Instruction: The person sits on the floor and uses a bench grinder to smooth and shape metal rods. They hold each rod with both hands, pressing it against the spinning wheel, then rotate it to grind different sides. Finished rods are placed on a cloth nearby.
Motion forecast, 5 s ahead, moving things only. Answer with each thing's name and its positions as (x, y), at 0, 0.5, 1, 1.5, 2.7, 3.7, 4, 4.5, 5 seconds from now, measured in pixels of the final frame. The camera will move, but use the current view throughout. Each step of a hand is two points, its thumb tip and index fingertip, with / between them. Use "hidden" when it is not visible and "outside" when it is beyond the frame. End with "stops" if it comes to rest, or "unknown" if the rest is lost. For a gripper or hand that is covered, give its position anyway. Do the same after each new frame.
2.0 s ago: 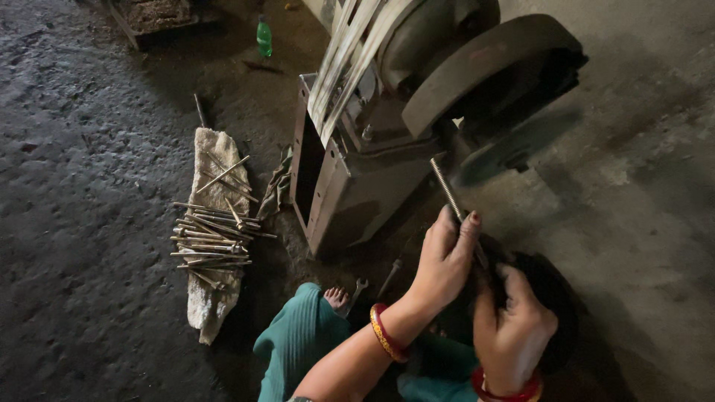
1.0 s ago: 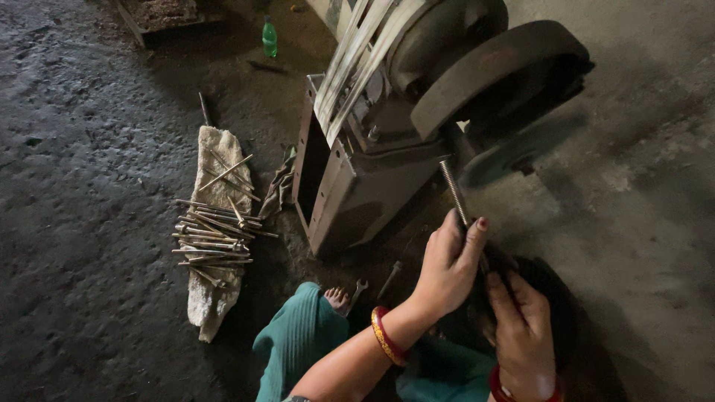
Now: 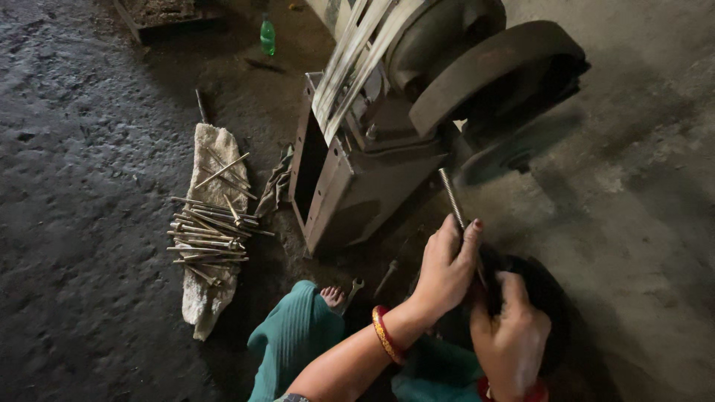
long threaded metal rod: (466, 229) (462, 228) (459, 234) (458, 352) outside outside outside (470, 286) (469, 251)
left hand: (478, 221)/(472, 228) (474, 222)/(472, 232) (471, 225)/(467, 232) (473, 375)/(477, 375) outside outside outside (459, 319)/(462, 302) (476, 254)/(479, 226)
right hand: (479, 291)/(494, 279) (481, 275)/(472, 257) (487, 284)/(470, 280) (438, 388)/(419, 372) outside outside outside (513, 324)/(518, 311) (505, 310)/(515, 274)

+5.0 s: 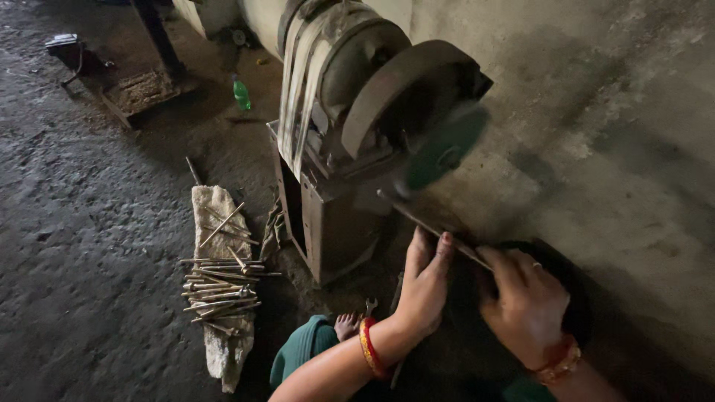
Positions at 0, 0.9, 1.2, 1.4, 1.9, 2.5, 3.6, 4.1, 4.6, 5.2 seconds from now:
long threaded metal rod: (444, 234) (444, 239) (431, 229) (431, 228) (440, 236) (428, 229) (444, 242) (432, 235) (427, 227) (437, 235)
left hand: (447, 236)/(448, 211) (452, 242)/(459, 217) (442, 233)/(450, 213) (436, 228)/(443, 207) (448, 240)/(452, 213) (435, 228)/(441, 206) (451, 249)/(457, 225) (439, 237)/(446, 209) (435, 228)/(442, 206) (449, 243)/(457, 219)
right hand: (489, 279)/(488, 245) (475, 272)/(486, 259) (465, 262)/(475, 248) (459, 257)/(470, 241) (471, 269)/(479, 260) (454, 256)/(460, 246) (469, 282)/(477, 272) (459, 273)/(466, 263) (454, 264)/(460, 253) (471, 273)/(479, 272)

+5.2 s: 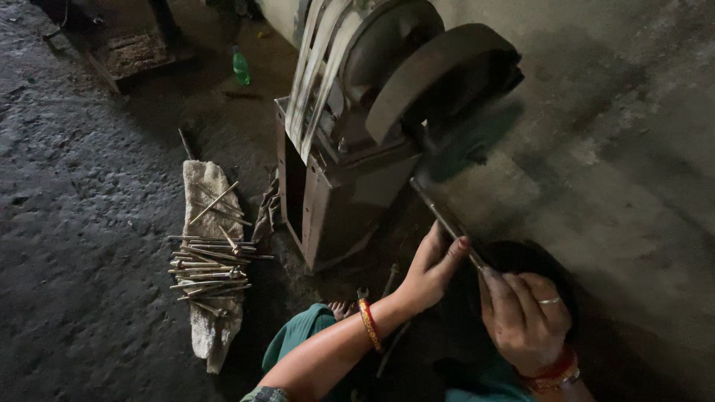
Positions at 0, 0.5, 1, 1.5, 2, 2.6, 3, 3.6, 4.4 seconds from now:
long threaded metal rod: (452, 231) (453, 231) (456, 231) (485, 212) (476, 210) (450, 235) (453, 240) (451, 240) (443, 231)
left hand: (465, 240)/(473, 216) (467, 242)/(472, 213) (474, 244)/(471, 211) (499, 243)/(495, 210) (491, 235)/(491, 209) (461, 243)/(463, 213) (461, 242)/(464, 210) (466, 248)/(468, 219) (452, 234)/(455, 206)
right hand: (484, 271)/(493, 270) (484, 278)/(495, 273) (489, 290)/(495, 273) (382, 268)/(382, 249) (383, 276)/(382, 256) (487, 294)/(495, 276) (479, 289)/(492, 274) (482, 291)/(491, 271) (469, 278)/(484, 265)

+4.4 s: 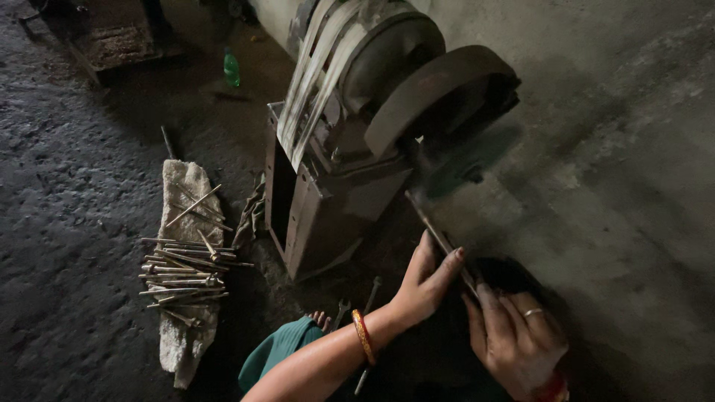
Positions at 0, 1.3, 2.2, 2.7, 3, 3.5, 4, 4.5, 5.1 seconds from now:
left hand: (458, 253)/(461, 225) (462, 251)/(464, 221) (469, 257)/(471, 231) (467, 257)/(466, 222) (468, 256)/(466, 222) (473, 268)/(467, 224) stops
right hand: (471, 297)/(487, 285) (474, 294)/(484, 282) (478, 300)/(490, 285) (479, 299)/(492, 284) (478, 299)/(494, 286) (482, 305)/(499, 296) (486, 305)/(502, 296) (484, 301)/(501, 296) (491, 291)/(481, 305)

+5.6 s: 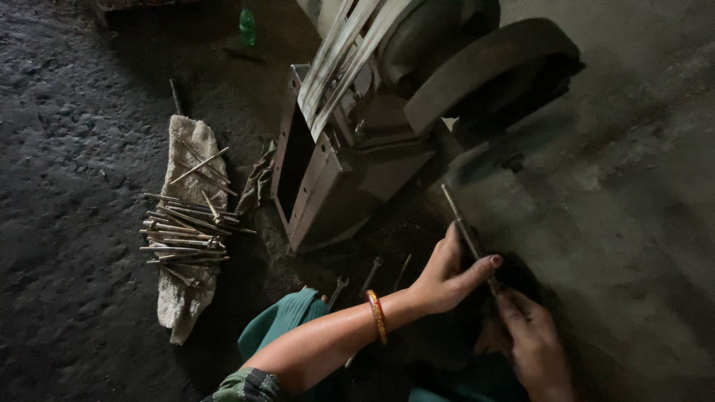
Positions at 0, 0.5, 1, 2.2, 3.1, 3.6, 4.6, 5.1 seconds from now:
long threaded metal rod: (474, 247) (473, 247) (472, 245) (416, 243) (398, 234) (395, 232) (397, 238) (406, 234)
left hand: (495, 261)/(490, 223) (493, 261)/(485, 220) (492, 257)/(484, 217) (432, 244)/(421, 243) (429, 220)/(418, 222) (429, 221)/(422, 226) (413, 216)/(409, 237) (419, 202)/(419, 228)
right hand: (499, 289)/(488, 304) (485, 293)/(488, 295) (492, 288)/(476, 285) (401, 295)/(394, 281) (359, 281)/(355, 282) (363, 278)/(355, 279) (375, 280)/(371, 272) (388, 275)/(391, 255)

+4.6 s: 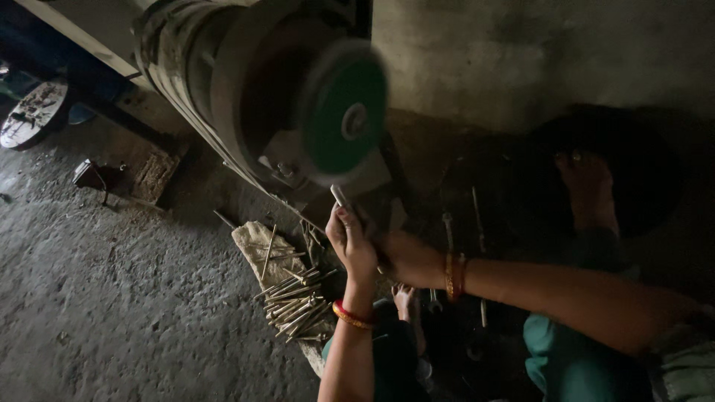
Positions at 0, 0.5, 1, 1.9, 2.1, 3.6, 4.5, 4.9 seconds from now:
left hand: (338, 210)/(358, 222) (332, 196)/(353, 213) (335, 194)/(358, 212) (325, 194)/(351, 208) (327, 194)/(352, 208) (327, 190)/(353, 204) stops
right hand: (378, 265)/(375, 259) (380, 256)/(372, 239) (380, 260)/(376, 242) (379, 255)/(369, 233) (384, 255)/(371, 233) stops

